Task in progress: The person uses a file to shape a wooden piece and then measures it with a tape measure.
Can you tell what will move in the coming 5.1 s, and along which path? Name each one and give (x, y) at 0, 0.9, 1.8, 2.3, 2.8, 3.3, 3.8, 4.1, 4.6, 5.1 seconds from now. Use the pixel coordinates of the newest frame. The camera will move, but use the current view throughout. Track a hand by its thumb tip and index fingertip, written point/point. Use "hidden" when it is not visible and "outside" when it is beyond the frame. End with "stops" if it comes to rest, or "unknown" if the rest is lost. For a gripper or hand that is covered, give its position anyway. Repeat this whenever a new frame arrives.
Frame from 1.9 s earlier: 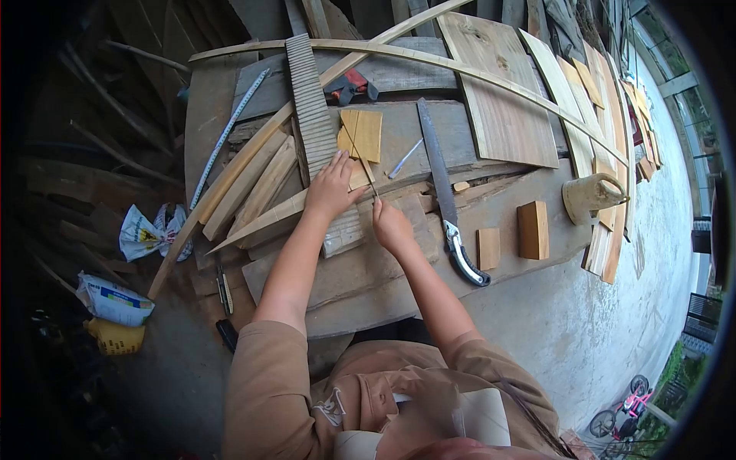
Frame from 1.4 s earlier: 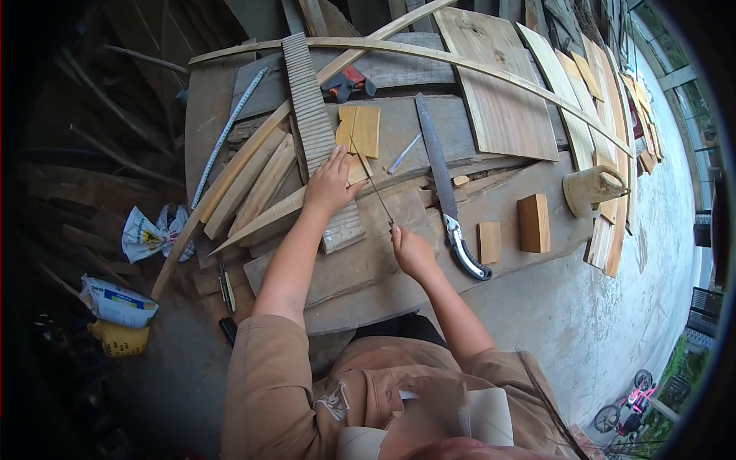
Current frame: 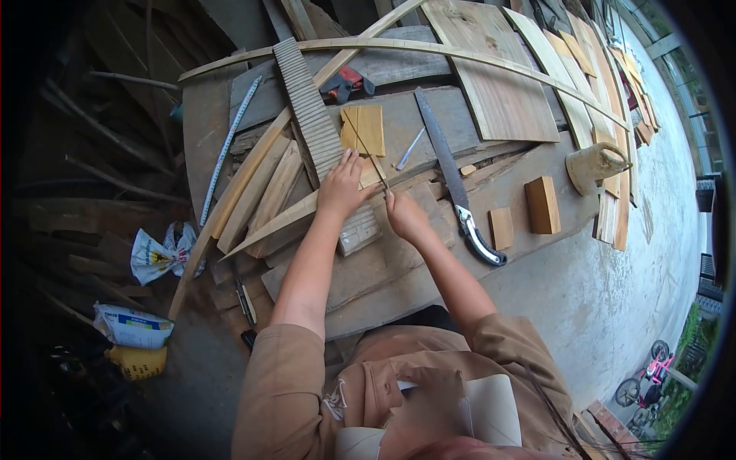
slim metal file with handle: (371, 159) (371, 160) (439, 247) (460, 225) (432, 200) (430, 201) (430, 198) (468, 174) (493, 179) (493, 183)
tapered wooden piece with cross marks: (302, 208) (306, 207) (305, 209) (296, 219) (310, 204) (306, 210) (319, 213) (322, 208) (324, 203) (332, 218)
left hand: (374, 186)/(361, 158) (374, 184)/(358, 156) (376, 182)/(357, 153) (364, 203)/(340, 161) (303, 227)/(294, 200) (306, 220)/(300, 205) (315, 229)/(311, 212) (315, 228)/(311, 212) (316, 230)/(309, 209) (322, 242)/(312, 211)
right hand: (388, 192)/(391, 205) (389, 190)/(393, 202) (460, 286)/(462, 292) (466, 259)/(468, 261) (447, 247)/(461, 238) (442, 249)/(458, 238) (451, 239)/(462, 231) (480, 222)/(488, 216) (498, 222)/(515, 207) (465, 235)/(475, 225)

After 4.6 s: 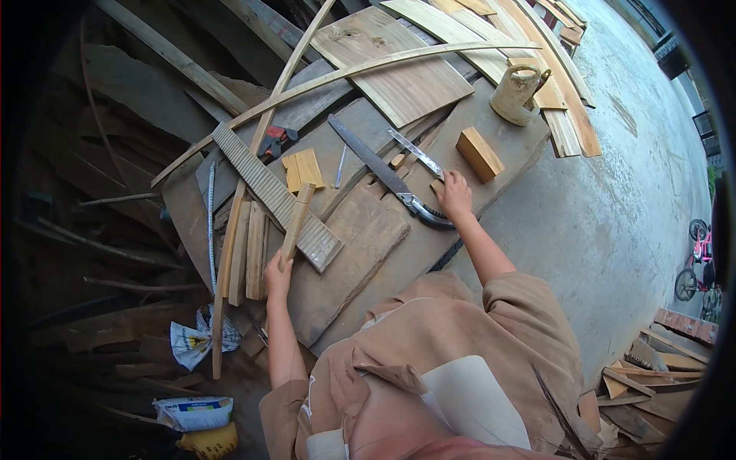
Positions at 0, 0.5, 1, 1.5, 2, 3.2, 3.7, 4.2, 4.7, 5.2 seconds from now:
tapered wooden piece with cross marks: (290, 238) (302, 246) (305, 246) (308, 247) (300, 255) (318, 258) (311, 252) (301, 249) stops
white and blue measuring tape strip: (210, 228) (210, 228) (210, 228) (210, 228) (210, 228) (213, 225) (189, 223) (318, 247) (334, 242) (292, 264)
left hand: (290, 261)/(280, 247) (298, 268)/(281, 248) (294, 263)/(279, 251) (282, 280)/(263, 272) (252, 304)/(240, 306) (210, 268)/(210, 266) (194, 272)/(196, 280) (272, 303)/(269, 308) (250, 336)/(244, 337) (245, 332)/(249, 322)
right hand: (437, 190)/(446, 170) (415, 215)/(420, 202) (412, 214)/(417, 200) (333, 198)/(332, 167) (313, 231)/(296, 219) (318, 231)/(299, 219) (319, 230)/(299, 218) (315, 235)/(316, 222) (340, 211)/(345, 223) (293, 228)/(300, 240)

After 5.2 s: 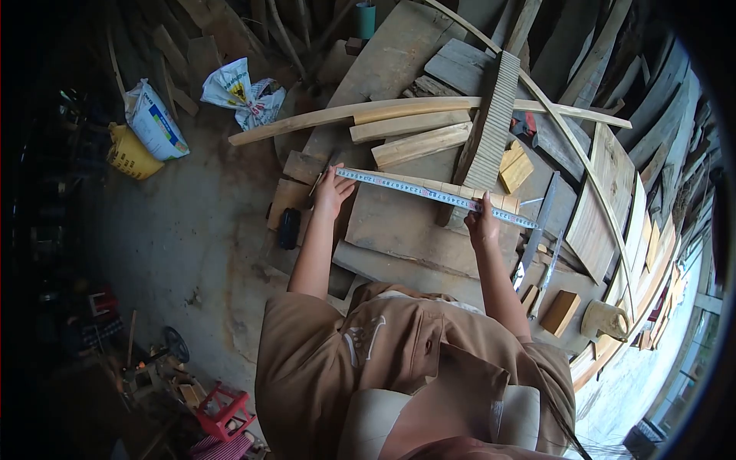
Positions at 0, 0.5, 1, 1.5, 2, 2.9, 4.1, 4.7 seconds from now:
white and blue measuring tape strip: (437, 195) (440, 197) (439, 199) (439, 198) (439, 198) (449, 200) stops
right hand: (488, 193)/(473, 202) (488, 194)/(473, 204) (490, 198)/(473, 206) (488, 198)/(473, 205) (487, 198)/(471, 205) (531, 226)/(520, 226) (524, 224)/(517, 228) (526, 222)/(516, 225)

